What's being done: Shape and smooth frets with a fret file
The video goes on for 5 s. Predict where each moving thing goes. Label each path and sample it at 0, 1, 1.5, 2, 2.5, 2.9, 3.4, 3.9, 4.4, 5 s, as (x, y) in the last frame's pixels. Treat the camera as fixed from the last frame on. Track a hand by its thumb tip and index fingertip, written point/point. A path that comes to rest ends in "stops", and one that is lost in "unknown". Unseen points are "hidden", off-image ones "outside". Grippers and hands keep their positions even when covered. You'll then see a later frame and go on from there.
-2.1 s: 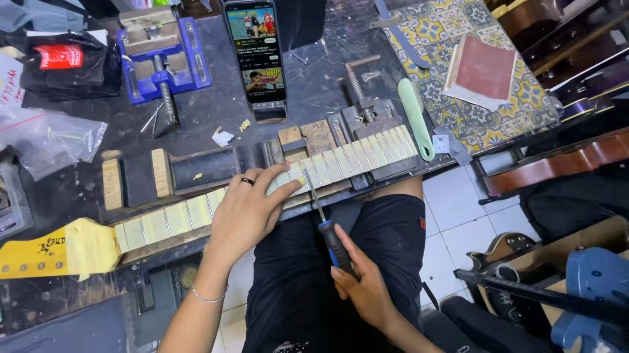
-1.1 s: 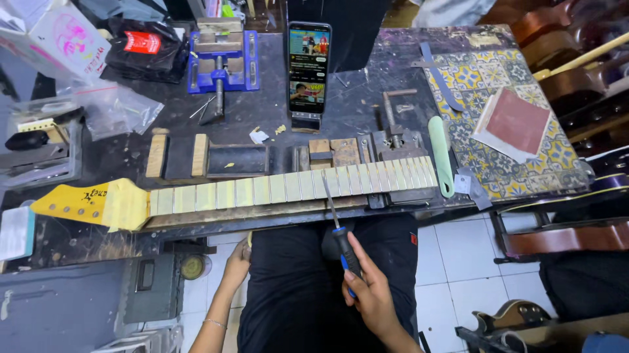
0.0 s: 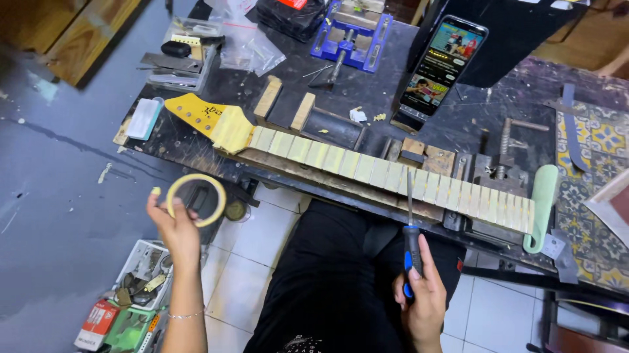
fret file with blue and black handle: (411, 232) (423, 231) (437, 216) (440, 207) (503, 181) (523, 189) (494, 195) (505, 164) (510, 151) (510, 153)
roll of masking tape: (196, 200) (192, 118) (199, 116) (209, 115) stops
dark grey padded office chair: hidden hidden hidden hidden hidden hidden hidden (346, 259) (283, 295) (311, 325)
left hand: (176, 201)/(159, 192) (185, 121)/(182, 120) unknown
right hand: (414, 271)/(424, 237) (418, 267)/(431, 238) (425, 252)/(444, 225) (429, 244)/(449, 216) (501, 231)/(516, 194) (549, 239)/(538, 197) (522, 228)/(509, 200) (514, 202)/(516, 171) (518, 191)/(521, 160) (513, 192)/(524, 161)

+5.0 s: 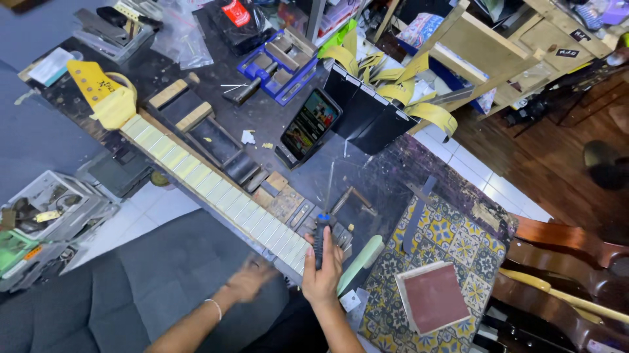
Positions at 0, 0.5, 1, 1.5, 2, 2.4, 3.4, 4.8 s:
fret file with blue and black handle: (323, 218) (330, 212) (331, 211) (331, 209) (330, 210) (327, 207) (324, 207) (329, 178)
dark grey padded office chair: (138, 299) (158, 279) (130, 255) (123, 247) (107, 249) (110, 262) (107, 276) (85, 245)
left hand: (254, 290)/(274, 269) (271, 276)/(260, 262) (278, 267)/(271, 247) (277, 252)/(273, 229) (251, 238)/(249, 213) (216, 303)/(204, 277) (203, 303)/(212, 278) (168, 194)/(143, 166)
right hand: (311, 249)/(329, 228) (316, 243)/(333, 223) (318, 243)/(334, 223) (317, 241)/(333, 221) (315, 241)/(335, 220) (313, 238)/(331, 217) (312, 241)/(329, 219) (318, 215)/(336, 189)

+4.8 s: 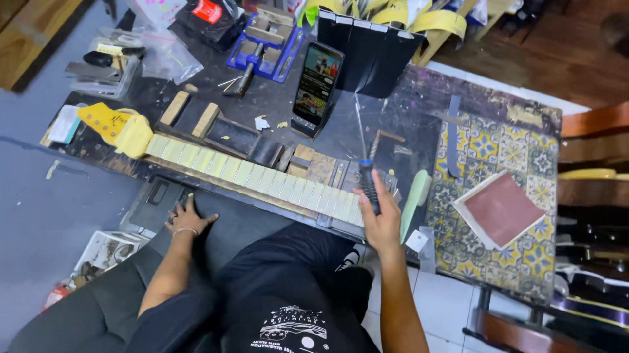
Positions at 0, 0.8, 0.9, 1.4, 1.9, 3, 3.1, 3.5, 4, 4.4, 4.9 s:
fret file with blue and black handle: (366, 164) (348, 116) (350, 114) (343, 132) (329, 144) (333, 163) (326, 163) (316, 170) (326, 175) (333, 181) (284, 263)
dark grey padded office chair: (157, 275) (183, 239) (180, 240) (176, 231) (188, 225) (191, 235) (195, 231) hidden hidden hidden hidden
taped guitar neck with yellow headstock: (226, 167) (226, 167) (226, 167) (216, 145) (238, 157) (241, 172) (240, 174) (243, 180) (243, 187) (232, 179) (243, 185)
left hand: (217, 216)/(191, 196) (209, 198)/(184, 189) (207, 197)/(182, 188) (204, 196)/(182, 191) (211, 198)/(195, 189) (205, 200)/(203, 206) (208, 197)/(204, 205) (213, 196)/(207, 200) (199, 210)/(201, 206) (232, 210)/(241, 206) (268, 217)/(279, 207)
right hand: (363, 198)/(374, 171) (346, 146)/(358, 125) (346, 146)/(357, 125) (331, 164)/(347, 144) (317, 173)/(331, 156) (316, 192)/(334, 175) (310, 196)/(328, 178) (305, 194)/(320, 177) (312, 201)/(328, 185) (311, 214)/(334, 198) (269, 292)/(290, 275)

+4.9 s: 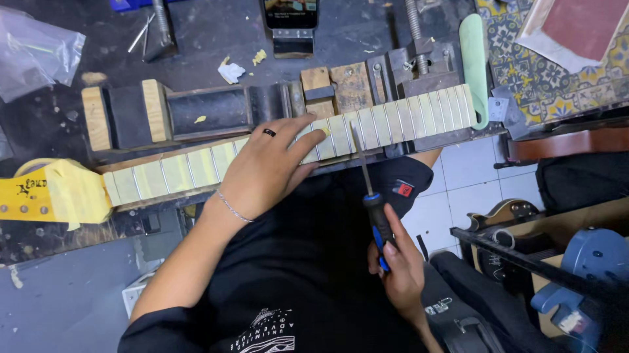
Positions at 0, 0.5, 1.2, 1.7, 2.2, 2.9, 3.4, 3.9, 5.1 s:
fret file with blue and black handle: (372, 199) (365, 212) (366, 209) (368, 194) (359, 199) (361, 213) (356, 198) (357, 202) (354, 186)
left hand: (315, 161)/(321, 138) (310, 150)/(331, 146) (305, 152)/(325, 151) (314, 155)/(325, 150) (305, 153)/(331, 150) (304, 151)/(331, 150) (302, 150)/(331, 145) (306, 151)/(331, 142) (312, 151)/(328, 127)
right hand: (389, 243)/(387, 205) (381, 259)/(380, 220) (385, 253)/(379, 214) (391, 238)/(381, 201) (381, 238)/(369, 202) (361, 255)/(370, 229) (356, 242)/(366, 213) (356, 247)/(368, 215) (354, 233)/(364, 195)

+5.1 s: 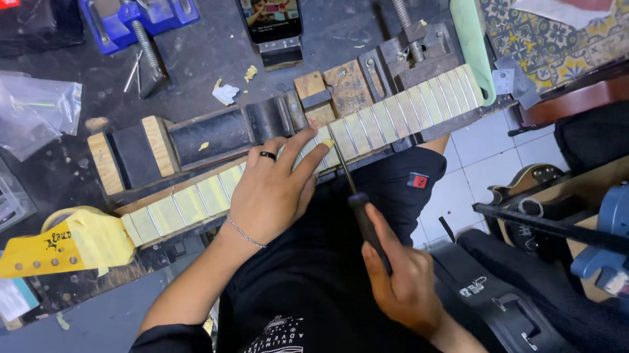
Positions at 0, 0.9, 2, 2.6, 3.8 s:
fret file with blue and black handle: (358, 200) (364, 189) (354, 170) (369, 213) (359, 192)
right hand: (366, 246)/(369, 207) (398, 223)/(375, 191) (386, 215)/(370, 181) (398, 247)/(381, 211) (381, 237)/(373, 199)

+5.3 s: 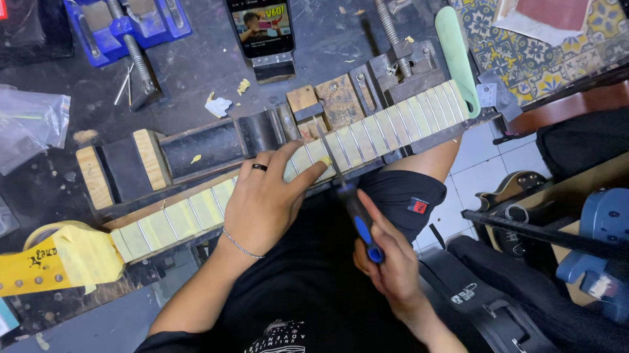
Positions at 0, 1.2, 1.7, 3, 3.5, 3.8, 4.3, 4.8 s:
fret file with blue and black handle: (346, 190) (359, 212) (361, 214) (350, 206) (353, 209) (357, 213) (362, 237) (364, 242)
left hand: (300, 183)/(319, 165) (296, 187)/(321, 172) (299, 184)/(318, 169) (332, 187)/(323, 166) (341, 194)/(328, 170) (339, 194)/(332, 167) (319, 202)/(326, 188) (316, 198)/(327, 185)
right hand: (378, 230)/(363, 195) (392, 247)/(373, 215) (391, 245)/(373, 216) (378, 245)/(367, 212) (384, 248)/(369, 215) (387, 246)/(370, 214) (394, 271)/(375, 240) (380, 281)/(379, 244)

